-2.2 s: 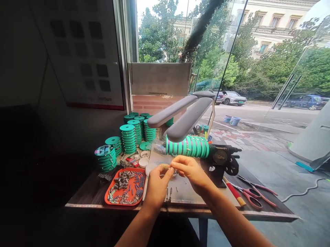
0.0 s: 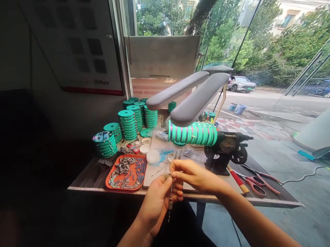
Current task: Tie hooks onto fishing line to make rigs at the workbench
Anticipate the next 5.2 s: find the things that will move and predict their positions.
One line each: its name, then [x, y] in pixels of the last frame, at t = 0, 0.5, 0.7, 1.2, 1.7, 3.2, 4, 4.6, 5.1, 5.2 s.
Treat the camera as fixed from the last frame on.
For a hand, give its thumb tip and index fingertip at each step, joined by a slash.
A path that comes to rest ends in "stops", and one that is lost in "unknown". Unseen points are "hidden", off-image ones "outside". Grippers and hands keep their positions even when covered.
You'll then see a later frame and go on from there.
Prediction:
fishing line rig with sinker and beads: [171, 202] [171, 203] [172, 204] [171, 205] [175, 176] [173, 184] [182, 166] [176, 209] [177, 207] [173, 204]
left hand: [175, 175]/[179, 180] [176, 176]/[180, 182] [175, 176]/[179, 184] [175, 178]/[179, 185] [174, 158]/[177, 159] [175, 171]/[176, 175] [182, 172]/[179, 162] [177, 194]/[179, 208] [180, 206]/[185, 200] [178, 212]/[180, 196]
right hand: [169, 174]/[176, 179] [170, 173]/[175, 180] [170, 174]/[175, 180] [170, 177]/[174, 182] [172, 149]/[177, 154] [170, 168]/[174, 171] [180, 153]/[181, 158] [179, 160]/[179, 163] [179, 159]/[178, 159] [178, 171]/[174, 165]

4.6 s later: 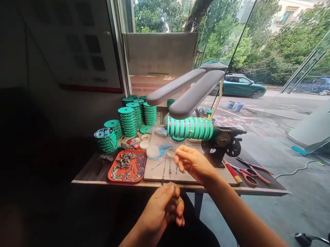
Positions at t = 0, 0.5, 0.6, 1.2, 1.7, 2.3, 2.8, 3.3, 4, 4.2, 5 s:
fishing line rig with sinker and beads: [174, 196] [175, 194] [171, 192] [171, 193] [172, 192] [172, 192] [172, 191] [178, 162] [175, 168] [175, 171] [175, 184]
left hand: [175, 183]/[177, 195] [178, 194]/[182, 189] [175, 198]/[178, 186] [173, 200]/[170, 181] [174, 201]/[170, 181] [174, 200]/[172, 181] [174, 199]/[170, 180] [175, 172]/[174, 162] [183, 163]/[182, 169] [182, 166]/[183, 174] [173, 175]/[181, 179]
right hand: [176, 152]/[177, 156] [177, 151]/[176, 152] [176, 162]/[172, 159] [171, 197]/[171, 201] [172, 196]/[169, 200] [173, 198]/[171, 201] [176, 193]/[168, 186] [175, 145]/[177, 151] stops

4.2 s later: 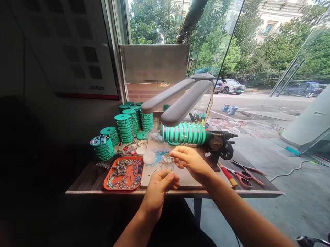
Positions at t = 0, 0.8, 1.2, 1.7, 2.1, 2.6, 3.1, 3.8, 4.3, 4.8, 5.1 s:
fishing line rig with sinker and beads: [171, 177] [172, 191] [169, 185] [169, 194] [169, 194] [172, 176] [170, 185] [169, 193] [169, 197] [170, 183] [173, 178]
left hand: [177, 172]/[178, 180] [169, 181]/[178, 186] [169, 182]/[173, 191] [169, 184]/[175, 189] [170, 183]/[176, 188] [178, 155]/[178, 158] [174, 163]/[174, 166] [174, 170]/[174, 175] [173, 172]/[173, 177] [171, 163]/[176, 162] [177, 153]/[178, 158]

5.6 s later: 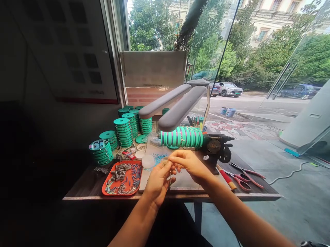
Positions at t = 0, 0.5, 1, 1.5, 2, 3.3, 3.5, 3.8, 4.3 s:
fishing line rig with sinker and beads: [170, 183] [171, 186] [169, 182] [176, 168] [174, 183] [175, 180] [174, 180] [174, 185] [173, 186]
left hand: [174, 161]/[173, 165] [173, 169]/[175, 171] [172, 166]/[171, 167] [174, 169]/[172, 161] [176, 181]/[179, 192] [179, 171]/[178, 178] [177, 175]/[177, 180] [178, 186]/[178, 196] [175, 190]/[176, 196]
right hand: [167, 158]/[170, 163] [169, 164]/[173, 168] [174, 156]/[174, 159] [174, 156]/[175, 160] [174, 161]/[174, 165] [175, 157]/[177, 160] [173, 159]/[175, 162] stops

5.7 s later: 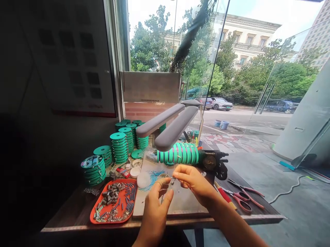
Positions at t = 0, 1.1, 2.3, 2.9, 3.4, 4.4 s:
fishing line rig with sinker and beads: [172, 183] [172, 223] [170, 221] [172, 201] [172, 204] [172, 207]
left hand: [175, 189]/[172, 181] [175, 193]/[174, 197] [175, 201]/[174, 209] [177, 175]/[178, 180] [176, 184]/[175, 191] [175, 192]/[175, 196]
right hand: [171, 175]/[176, 179] [171, 173]/[172, 177] [171, 173]/[171, 177] [170, 172]/[173, 178] [168, 176]/[172, 181] [170, 189]/[171, 193]

